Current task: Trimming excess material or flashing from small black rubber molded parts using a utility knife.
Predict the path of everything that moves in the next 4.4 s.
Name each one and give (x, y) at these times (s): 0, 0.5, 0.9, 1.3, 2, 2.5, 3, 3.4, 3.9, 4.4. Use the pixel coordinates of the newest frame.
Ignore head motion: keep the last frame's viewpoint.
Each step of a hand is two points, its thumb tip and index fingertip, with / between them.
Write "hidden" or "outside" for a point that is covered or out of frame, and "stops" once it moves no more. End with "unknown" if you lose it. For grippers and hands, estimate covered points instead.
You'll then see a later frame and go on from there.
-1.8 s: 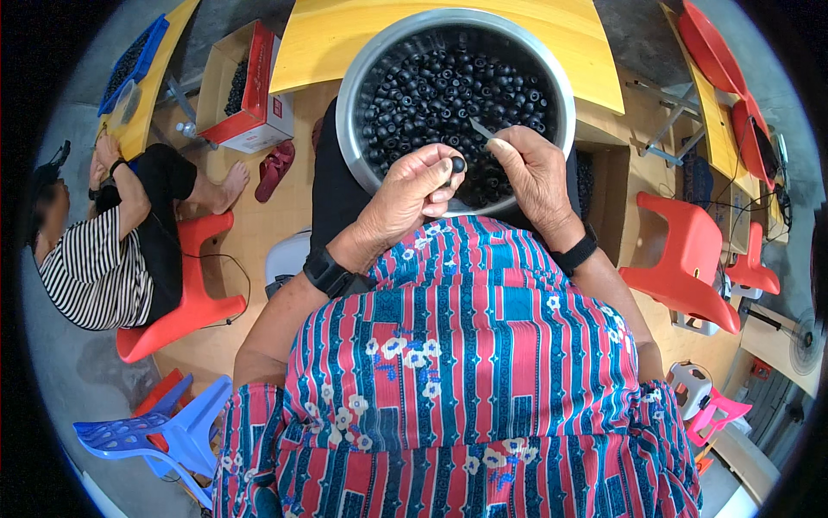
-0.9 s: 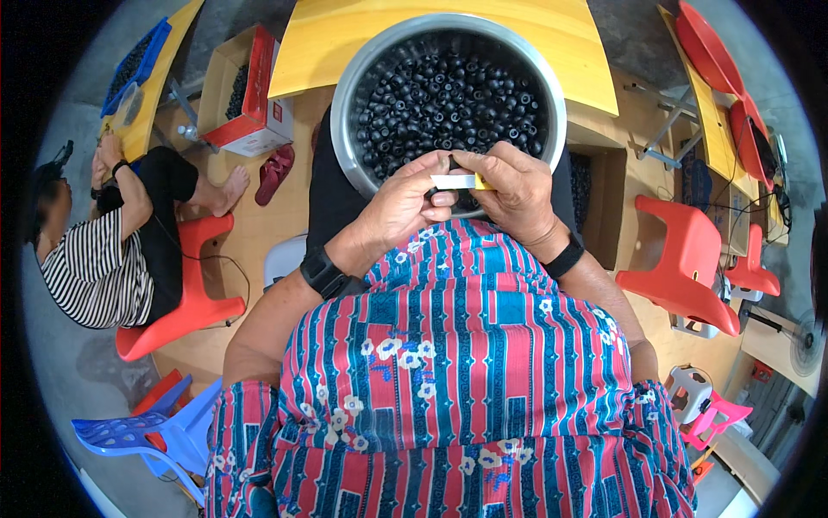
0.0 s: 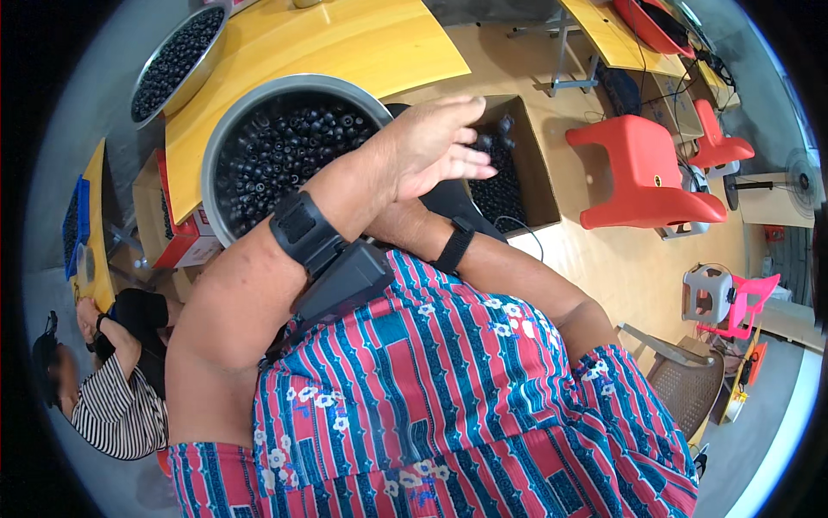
yellow utility knife: (368, 161) (385, 148) (392, 147) (389, 153) (354, 202) (354, 200) (355, 200) (357, 201) (347, 217) (345, 216)
left hand: (479, 100)/(479, 111) (308, 203)/(315, 185) (349, 235)/(351, 212) (349, 219)/(347, 201) (328, 221)/(328, 214) (325, 217)/(331, 206) (328, 219)/(337, 205) (330, 224)/(346, 210) (325, 223)/(332, 212) (323, 223)/(335, 214)
right hand: (332, 202)/(324, 174) (367, 154)/(363, 143) (374, 154)/(370, 144) (370, 161)/(368, 149) (345, 223)/(329, 203) (342, 219)/(331, 203) (339, 226)/(332, 205) (341, 233)/(329, 213) (347, 231)/(349, 212) (345, 229)/(349, 211)

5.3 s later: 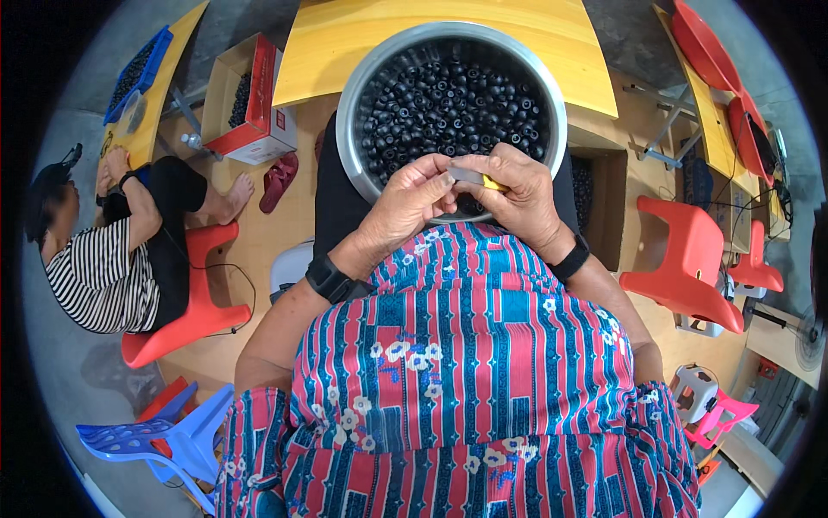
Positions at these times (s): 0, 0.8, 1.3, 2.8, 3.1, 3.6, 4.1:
right hand: (466, 188)/(458, 162) (467, 193)/(477, 174) (465, 194)/(476, 177) (470, 190)/(460, 165) (469, 188)/(466, 171) (465, 194)/(478, 177) (463, 197)/(477, 180)

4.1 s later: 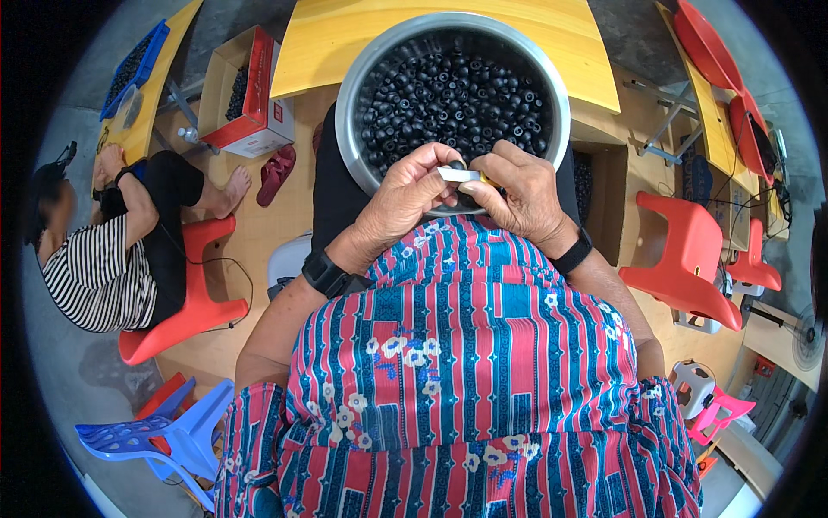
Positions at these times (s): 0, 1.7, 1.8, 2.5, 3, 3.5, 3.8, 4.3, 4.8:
yellow utility knife: (475, 176) (472, 173) (476, 171) (465, 176) (468, 175) (484, 163) (472, 176) (540, 140) (532, 144)
small black rubber part: (457, 166) (452, 176) (452, 174) (448, 165) (451, 167) (450, 165) (454, 164) (440, 175) hidden
left hand: (450, 169)/(461, 164) (447, 167)/(462, 170) (446, 165)/(463, 169) (443, 162)/(456, 169) (445, 160)/(456, 170) (441, 157)/(457, 167) (444, 165)/(465, 162) (440, 160)/(456, 161) (463, 206)/(479, 198)
right hand: (464, 189)/(478, 172) (459, 186)/(462, 160) (460, 184)/(465, 158) (460, 190)/(473, 175) (464, 184)/(472, 172) (466, 176)/(466, 152) (464, 183)/(455, 154) (508, 139)/(512, 140) (503, 142)/(509, 141)

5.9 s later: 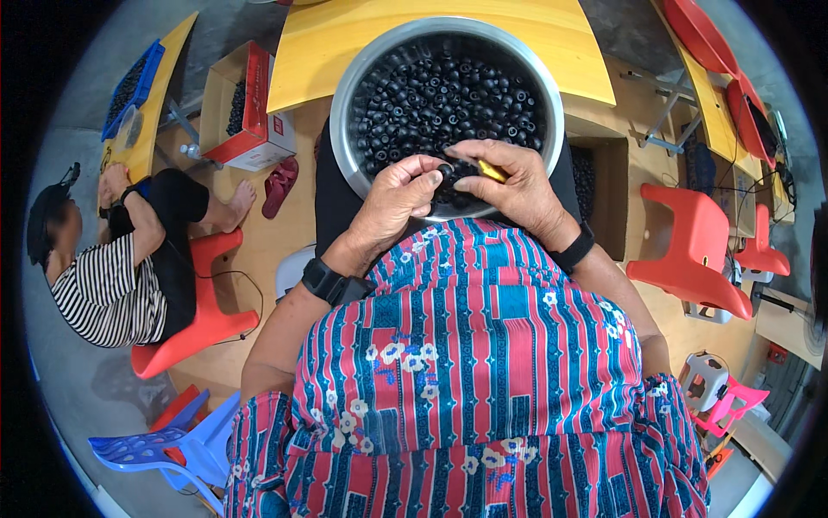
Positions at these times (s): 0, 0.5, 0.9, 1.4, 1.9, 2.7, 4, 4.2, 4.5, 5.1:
yellow utility knife: (483, 166) (481, 167) (465, 181) (464, 179) (472, 144) (464, 186) (465, 175) (472, 143) (474, 170) (475, 171)
right hand: (461, 182)/(458, 153) (463, 184)/(464, 164) (459, 195)/(468, 180) (458, 192)/(472, 179) (475, 157)/(484, 157) (461, 195)/(442, 164) (460, 185)/(467, 173) (471, 159)/(478, 157) (455, 185)/(451, 159) (453, 188)/(453, 162)

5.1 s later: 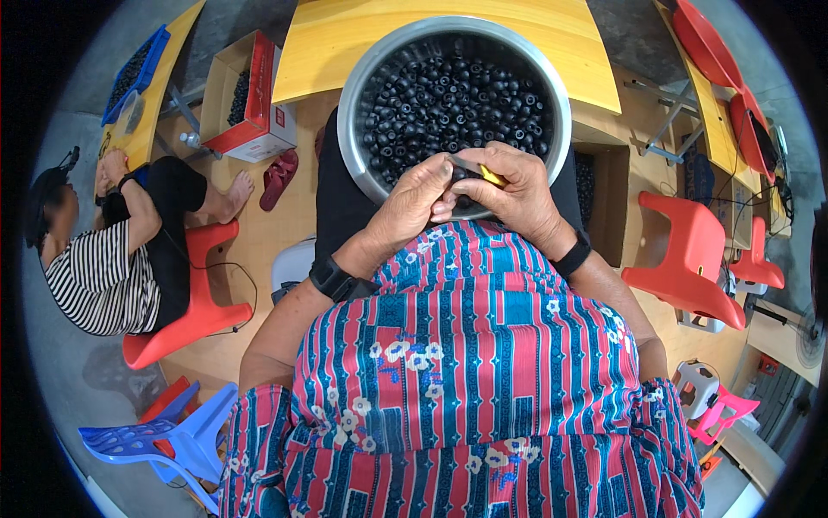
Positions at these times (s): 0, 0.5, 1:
right hand: (458, 187)/(459, 161) (466, 185)/(472, 167) (463, 190)/(469, 175)

